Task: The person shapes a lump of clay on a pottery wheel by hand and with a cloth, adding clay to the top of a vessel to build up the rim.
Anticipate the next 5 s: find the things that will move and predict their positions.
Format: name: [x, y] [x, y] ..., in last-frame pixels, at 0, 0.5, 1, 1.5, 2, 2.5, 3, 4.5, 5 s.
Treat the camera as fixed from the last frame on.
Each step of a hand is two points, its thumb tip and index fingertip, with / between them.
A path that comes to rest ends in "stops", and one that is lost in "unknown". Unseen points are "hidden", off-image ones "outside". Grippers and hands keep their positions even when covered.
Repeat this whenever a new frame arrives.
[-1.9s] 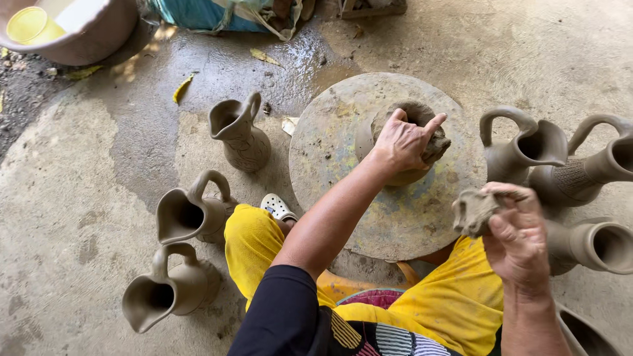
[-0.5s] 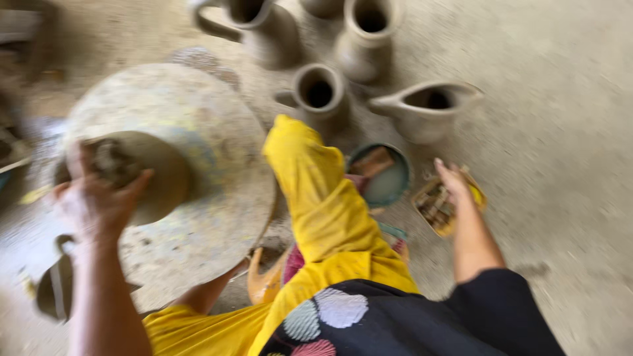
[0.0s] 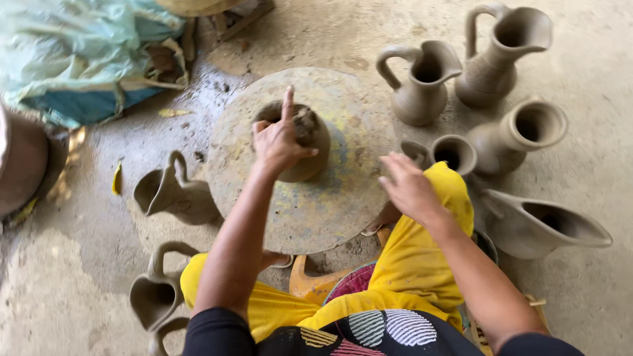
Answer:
round pottery wheel: [302, 161] [297, 162] [296, 160] [304, 173] [298, 168] [309, 173] [308, 171] [303, 173] [306, 163]
small dark wad of clay: [306, 124] [306, 124] [309, 126] [319, 146] [315, 146] hidden hidden hidden hidden
left hand: [317, 156]/[283, 86] [320, 150]/[277, 83] [323, 154]/[284, 78] [328, 168]/[303, 93] [322, 169]/[303, 89] [325, 162]/[305, 92] [326, 157]/[301, 94] [328, 159]/[307, 100] [286, 117]/[283, 96]
right hand: [387, 182]/[389, 161] [363, 188]/[368, 174] [350, 204]/[355, 190] [335, 244]/[333, 226] [341, 214]/[338, 192] [361, 193]/[362, 164] [354, 210]/[360, 186] [339, 212]/[348, 178] [353, 197]/[365, 169]

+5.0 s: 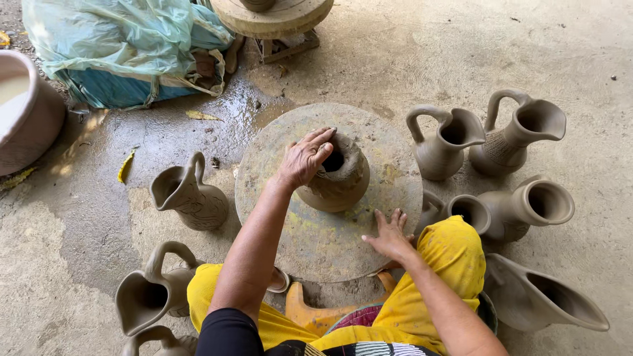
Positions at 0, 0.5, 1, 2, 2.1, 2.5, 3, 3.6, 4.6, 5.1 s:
left hand: [331, 148]/[329, 129] [269, 204]/[237, 189] [336, 212]/[296, 163] [336, 206]/[294, 158] [340, 205]/[296, 162] [356, 199]/[298, 176] [334, 211]/[296, 161] [356, 200]/[298, 180] [330, 206]/[285, 159] [343, 205]/[287, 171]
right hand: [365, 235]/[380, 211] [382, 170]/[368, 155] [381, 167]/[365, 150] [380, 171]/[369, 156] [379, 170]/[369, 158] [369, 182]/[367, 165] [375, 164]/[365, 146] [371, 184]/[368, 167] [380, 169]/[368, 158] [375, 174]/[367, 162]

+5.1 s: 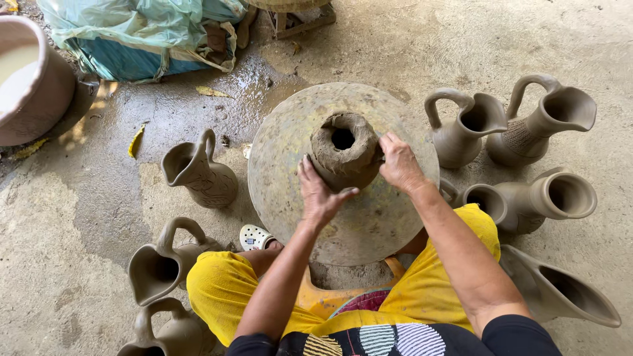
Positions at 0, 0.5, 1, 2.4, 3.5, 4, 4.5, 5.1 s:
left hand: [356, 191]/[300, 153] [355, 188]/[303, 151] [355, 190]/[306, 149] [364, 207]/[322, 176] [362, 239]/[350, 198] [306, 234]/[297, 208] [301, 229]/[291, 206] [319, 255]/[293, 214]
right hand: [391, 161]/[383, 148] [391, 168]/[384, 153] [394, 165]/[387, 149] [387, 176]/[386, 160] [388, 197]/[391, 191] [586, 332]/[576, 329] [548, 332]/[550, 348] [382, 165]/[378, 136]

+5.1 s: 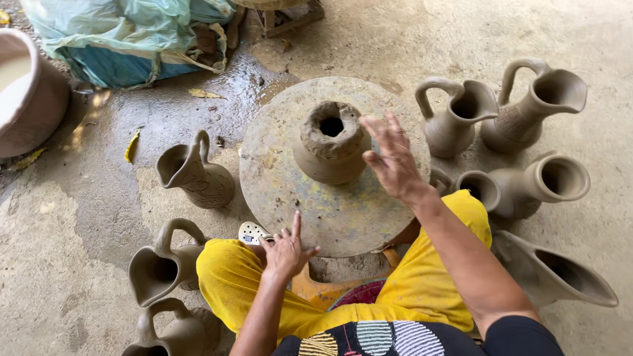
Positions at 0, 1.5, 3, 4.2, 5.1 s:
clay vessel with rough rim: [332, 142] [343, 153] stops
left hand: [320, 248]/[293, 209] [329, 110]/[339, 77] [334, 117]/[344, 80] [336, 128]/[341, 78] [332, 126]/[342, 79]
right hand: [371, 153]/[367, 125] [350, 247]/[362, 234] [357, 223]/[364, 204] [376, 184]/[385, 162] [377, 146]/[368, 141]

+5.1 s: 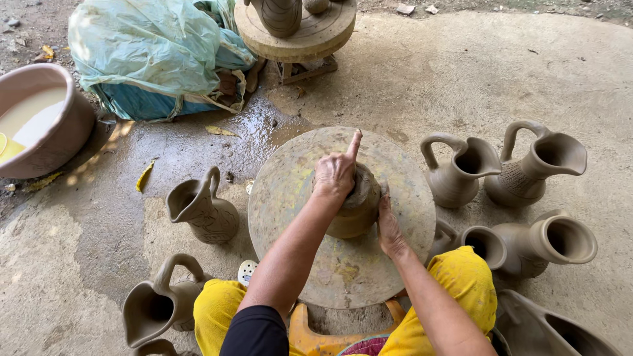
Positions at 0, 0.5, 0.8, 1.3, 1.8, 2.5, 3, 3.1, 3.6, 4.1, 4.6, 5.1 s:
left hand: [342, 172]/[355, 130] [340, 154]/[363, 131] [339, 173]/[347, 135] [337, 173]/[340, 130] [337, 164]/[360, 127] [336, 160]/[354, 127] [336, 158]/[342, 126] [338, 156]/[345, 129] [333, 162]/[338, 124] [342, 138]/[352, 116] [339, 154]/[349, 126] [340, 169]/[343, 128]
right hand: [385, 196]/[375, 189] [391, 194]/[393, 181] [378, 180]/[359, 175] [379, 201]/[382, 189] [387, 191]/[388, 181] [382, 194]/[382, 183] [383, 181]/[370, 173] [387, 184]/[373, 178] [385, 175]/[369, 169] [383, 193]/[383, 183] [381, 214]/[382, 209] [391, 171]/[376, 166]

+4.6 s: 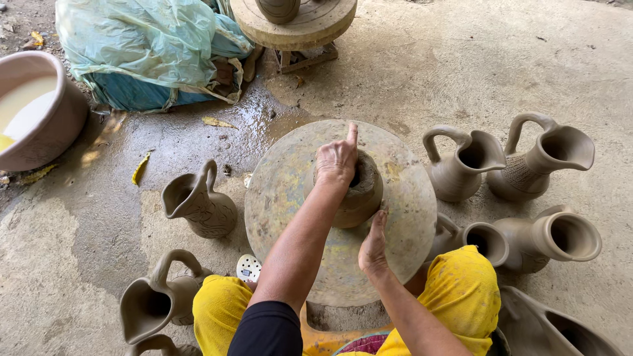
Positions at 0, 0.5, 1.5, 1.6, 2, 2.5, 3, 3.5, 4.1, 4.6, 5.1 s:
clay vessel with rough rim: [356, 192] [356, 193] [354, 199] [354, 201] [354, 201] [351, 201] [338, 200] [342, 183] [340, 192] stops
left hand: [340, 149]/[350, 119] [340, 164]/[343, 121] [339, 157]/[349, 130] [338, 153]/[355, 127] [337, 159]/[341, 129] [330, 168]/[337, 131] [333, 177]/[320, 133] [303, 169]/[307, 161] [301, 177]/[307, 166] [301, 187]/[281, 166] [308, 199]/[283, 172]
right hand: [382, 211]/[383, 204] [393, 167]/[377, 161] [402, 199]/[405, 189] [402, 193]/[401, 184] [394, 173]/[392, 167] [386, 178]/[380, 170] [400, 183]/[379, 178] [389, 163]/[369, 160] [388, 172]/[380, 164] [387, 161]/[383, 145] [378, 140]/[363, 130]

